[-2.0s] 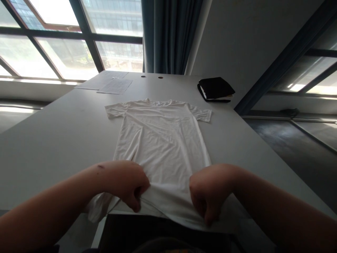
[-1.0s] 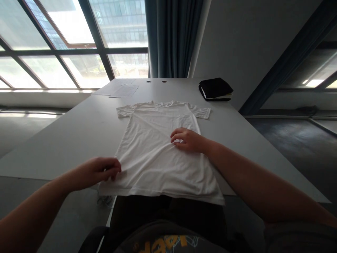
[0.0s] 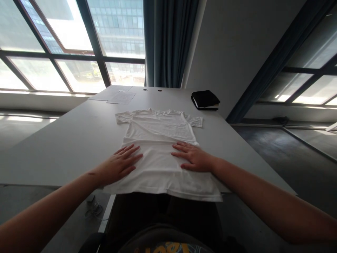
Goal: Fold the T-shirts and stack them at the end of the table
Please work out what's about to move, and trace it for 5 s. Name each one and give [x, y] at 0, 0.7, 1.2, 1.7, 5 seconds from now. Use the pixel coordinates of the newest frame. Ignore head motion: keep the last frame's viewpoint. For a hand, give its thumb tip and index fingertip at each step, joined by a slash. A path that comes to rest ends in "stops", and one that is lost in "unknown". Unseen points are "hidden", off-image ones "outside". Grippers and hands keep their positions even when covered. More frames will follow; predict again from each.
white T-shirt: [158, 147] [162, 148] [161, 150] [162, 149] [158, 140]
left hand: [135, 166]/[142, 155] [118, 191]/[132, 180] [146, 165]/[150, 152] [149, 133]/[149, 129] [125, 110]/[122, 110]
right hand: [180, 167]/[171, 154] [202, 179]/[196, 173] [179, 156]/[173, 146] [173, 129]/[174, 123] [198, 110]/[200, 108]

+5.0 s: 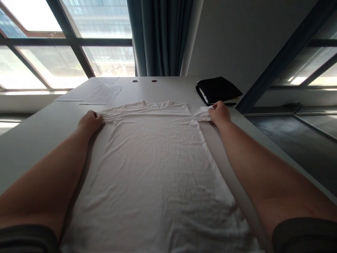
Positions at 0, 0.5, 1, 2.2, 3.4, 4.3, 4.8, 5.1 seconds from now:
white T-shirt: [154, 158] [153, 158] [153, 158] [155, 156] [156, 155] [159, 158] [157, 170] [151, 179]
left hand: [102, 116]/[97, 117] [103, 115]/[97, 111] [105, 115]/[103, 112] [135, 123]/[137, 116] [135, 122]/[136, 115] [139, 128]/[143, 122] [118, 245]/[134, 210] [84, 250]/[97, 213]
right hand: [210, 109]/[212, 106] [192, 108]/[187, 104] [175, 126]/[170, 119] [174, 126]/[171, 119] [175, 126]/[171, 115] [175, 128]/[170, 119] [179, 218]/[163, 189] [188, 250]/[168, 212]

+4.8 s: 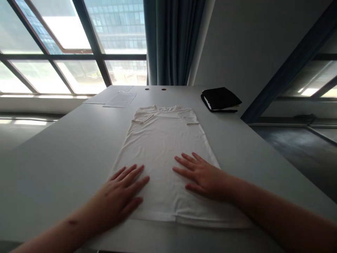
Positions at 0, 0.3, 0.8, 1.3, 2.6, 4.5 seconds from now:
white T-shirt: [167, 153] [164, 159] [159, 159] [159, 162] [162, 152] [181, 156]
left hand: [140, 200]/[151, 178] [117, 200]/[125, 179] [106, 193]/[106, 179] [97, 191]/[95, 199] [113, 211]/[115, 214] [148, 204]/[159, 186]
right hand: [184, 187]/[172, 169] [190, 207]/[175, 183] [195, 199]/[184, 177] [145, 126]/[146, 126] [151, 103]/[149, 104] [197, 114]/[194, 113]

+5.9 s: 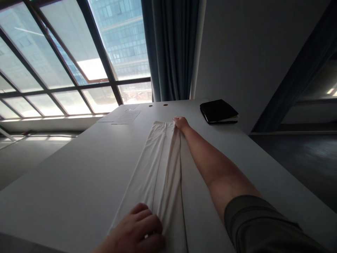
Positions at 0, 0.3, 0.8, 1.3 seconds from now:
white T-shirt: [162, 172] [160, 173] [157, 172] [151, 171]
left hand: [163, 237]/[161, 244] [144, 241]/[146, 238] [118, 225]/[136, 217] [106, 226]/[128, 208]
right hand: [173, 119]/[173, 120] [163, 129]/[164, 125] [161, 154]/[154, 146] outside/[138, 244]

